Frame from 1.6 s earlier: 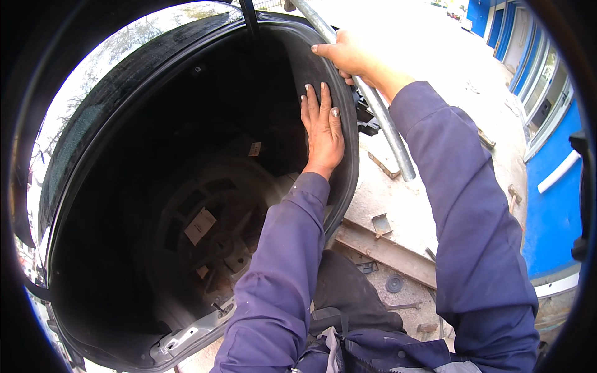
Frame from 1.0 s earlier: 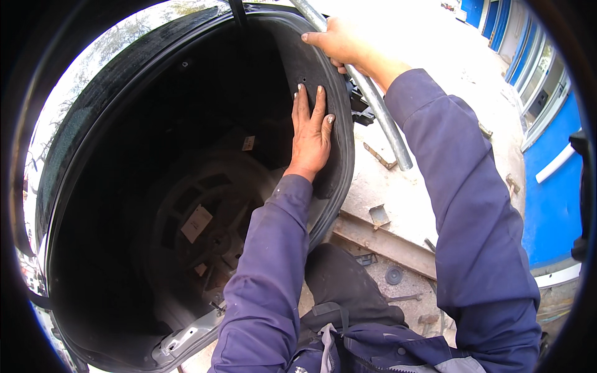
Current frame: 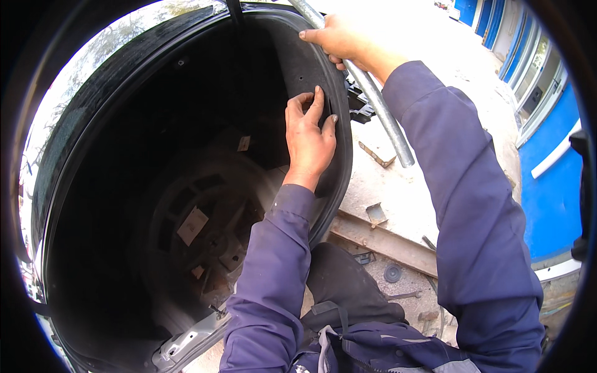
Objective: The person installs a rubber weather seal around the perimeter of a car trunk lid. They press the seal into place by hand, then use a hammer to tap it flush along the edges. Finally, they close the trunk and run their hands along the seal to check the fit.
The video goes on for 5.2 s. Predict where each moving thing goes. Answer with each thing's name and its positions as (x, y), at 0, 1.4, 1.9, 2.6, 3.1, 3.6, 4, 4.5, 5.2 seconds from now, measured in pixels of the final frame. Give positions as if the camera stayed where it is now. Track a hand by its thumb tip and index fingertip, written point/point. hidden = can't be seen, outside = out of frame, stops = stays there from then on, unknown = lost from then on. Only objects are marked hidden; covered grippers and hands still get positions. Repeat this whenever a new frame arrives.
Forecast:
claw hammer with metal pipe handle: (347, 62) (346, 65) (346, 65) (346, 64) (347, 67) (390, 86) (390, 130) (373, 185) (327, 196)
left hand: (329, 118)/(320, 86) (319, 142)/(329, 131) (347, 134)/(331, 143) (350, 120)/(331, 127) (346, 110)/(316, 109) (342, 112)/(313, 102) (342, 110)/(312, 102) (330, 112)/(310, 109) (305, 222)/(290, 215)
right hand: (299, 36)/(323, 48) (298, 35)/(320, 47) (298, 34)/(320, 44) (300, 34)/(323, 43) (301, 35)/(327, 51) (371, 88)/(370, 103) (379, 136)/(371, 151) (371, 187)/(369, 199) (327, 205)/(329, 217)

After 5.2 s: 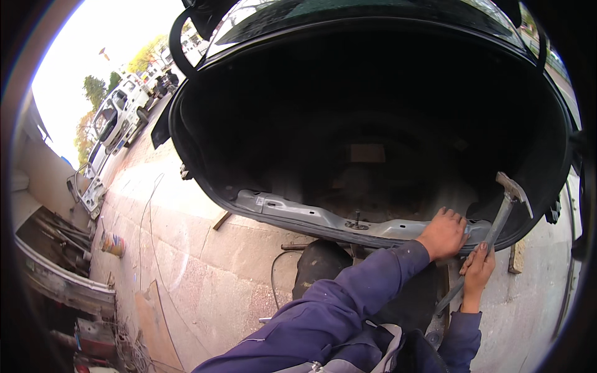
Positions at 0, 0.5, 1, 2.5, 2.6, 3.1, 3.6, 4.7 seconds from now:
claw hammer with metal pipe handle: (491, 238) (475, 217) (477, 215) (181, 109) (175, 107) (197, 129) (216, 149) (251, 190)
left hand: (463, 237)/(459, 222) (352, 215)/(348, 197) (207, 203)/(201, 200) (206, 135)/(190, 133) (206, 135)/(189, 132) (205, 136)/(188, 133) (208, 148)/(190, 144) (226, 203)/(224, 203)
right hand: (486, 243)/(476, 252) (472, 204)/(466, 217) (475, 204)/(470, 217) (175, 114)/(192, 108) (173, 114)/(189, 108) (196, 137)/(209, 131) (217, 162)/(225, 153) (258, 197)/(257, 185)

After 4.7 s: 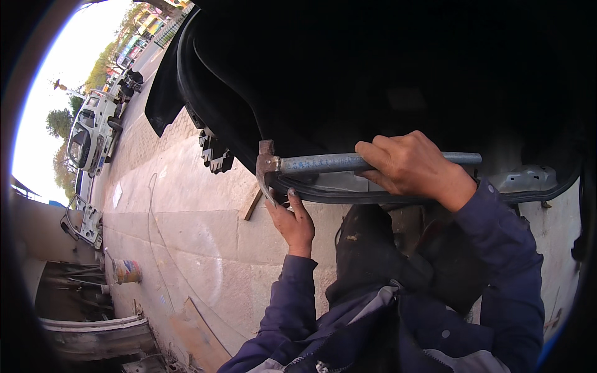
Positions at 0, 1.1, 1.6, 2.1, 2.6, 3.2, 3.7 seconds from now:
claw hammer with metal pipe handle: (354, 162) (321, 175) (335, 162) (331, 161) (337, 157) (395, 229) (387, 215)
left hand: (288, 189)/(280, 189) (295, 182)/(299, 188) (311, 177)/(284, 171) (307, 174)/(277, 167) (302, 173)/(273, 167) stops
right hand: (366, 171)/(367, 153) (324, 186)/(334, 168) (347, 173)/(344, 156) (342, 171)/(351, 157) (339, 169)/(357, 157) (399, 238)/(411, 222) (388, 229)/(401, 216)

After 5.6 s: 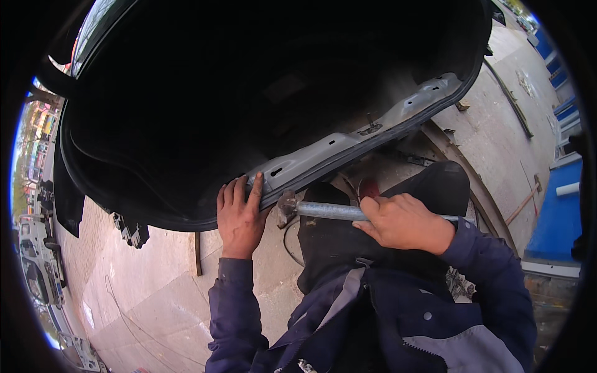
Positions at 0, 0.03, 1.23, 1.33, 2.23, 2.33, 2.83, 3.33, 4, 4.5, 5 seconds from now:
claw hammer with metal pipe handle: (359, 214) (359, 215) (463, 144) (468, 144) (463, 154) (461, 166) (440, 232) (472, 227) stops
left hand: (266, 206)/(259, 172) (265, 206)/(258, 172) (273, 193)/(269, 151) (272, 192)/(268, 151) (278, 194)/(268, 154) (281, 195)/(268, 155) (289, 194)/(284, 151) (282, 206)/(281, 162) (342, 184)/(306, 117) unknown
right hand: (359, 229)/(375, 213) (358, 230)/(374, 214) (455, 149)/(457, 159) (459, 151)/(459, 160) (457, 155)/(451, 162) (452, 170)/(447, 176) (434, 240)/(438, 244) (444, 190)/(449, 180) (434, 246)/(440, 246) (492, 232)/(490, 237) (496, 195)/(491, 200)

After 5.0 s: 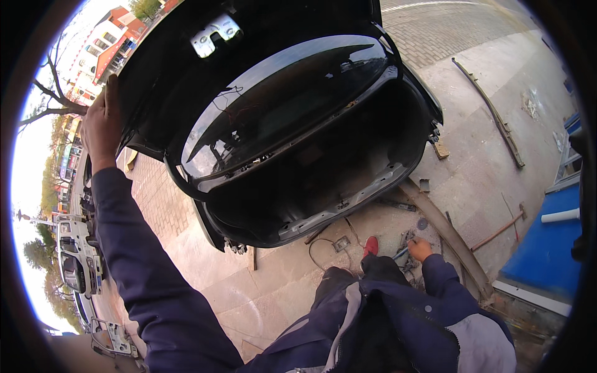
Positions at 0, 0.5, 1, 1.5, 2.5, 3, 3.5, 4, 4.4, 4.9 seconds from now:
dark car trunk lid: (229, 42) (305, 123) (323, 162) (319, 161) (329, 173) (327, 164) (318, 161) (332, 173) (329, 169) (327, 168)
left hand: (113, 80)/(115, 97) (270, 271)/(248, 250) (322, 278)/(311, 258) (312, 264)/(308, 254) (272, 213)/(258, 201) (266, 211)/(254, 199) (246, 190)/(239, 176) (277, 209)/(264, 189) (284, 213)/(275, 196) (280, 210)/(271, 193)
right hand: (407, 241)/(409, 242) (403, 247)/(405, 248) (378, 188)/(386, 171) (325, 157)/(330, 134) (349, 167)/(355, 150) (345, 167)/(353, 150) (331, 138)/(338, 117) (343, 164)/(346, 142) (349, 175)/(349, 157) (362, 161)/(369, 144)

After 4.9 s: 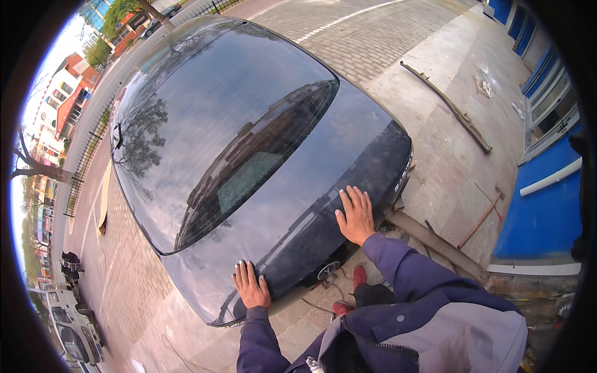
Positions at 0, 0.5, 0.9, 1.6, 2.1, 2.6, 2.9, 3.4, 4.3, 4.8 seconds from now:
dark car trunk lid: (298, 219) (298, 227) (292, 224) (282, 236) (284, 229) (276, 234) (289, 236) (285, 232) (308, 220) (308, 213)
left hand: (261, 277)/(248, 261) (253, 278)/(239, 261) (299, 269)/(280, 247) (306, 265)/(292, 246) (309, 265)/(292, 244) (302, 273)/(282, 243) (322, 275)/(308, 251) (318, 271)/(303, 248) (309, 275)/(301, 251) (310, 278)/(302, 256)
right hand: (335, 212)/(338, 192) (335, 196)/(340, 178) (343, 199)/(345, 183) (355, 199)/(362, 181) (385, 188)/(391, 205) (399, 174)/(416, 179) (392, 202)/(397, 204) (389, 191)/(392, 198) (375, 200)/(390, 202) (380, 190)/(392, 198)

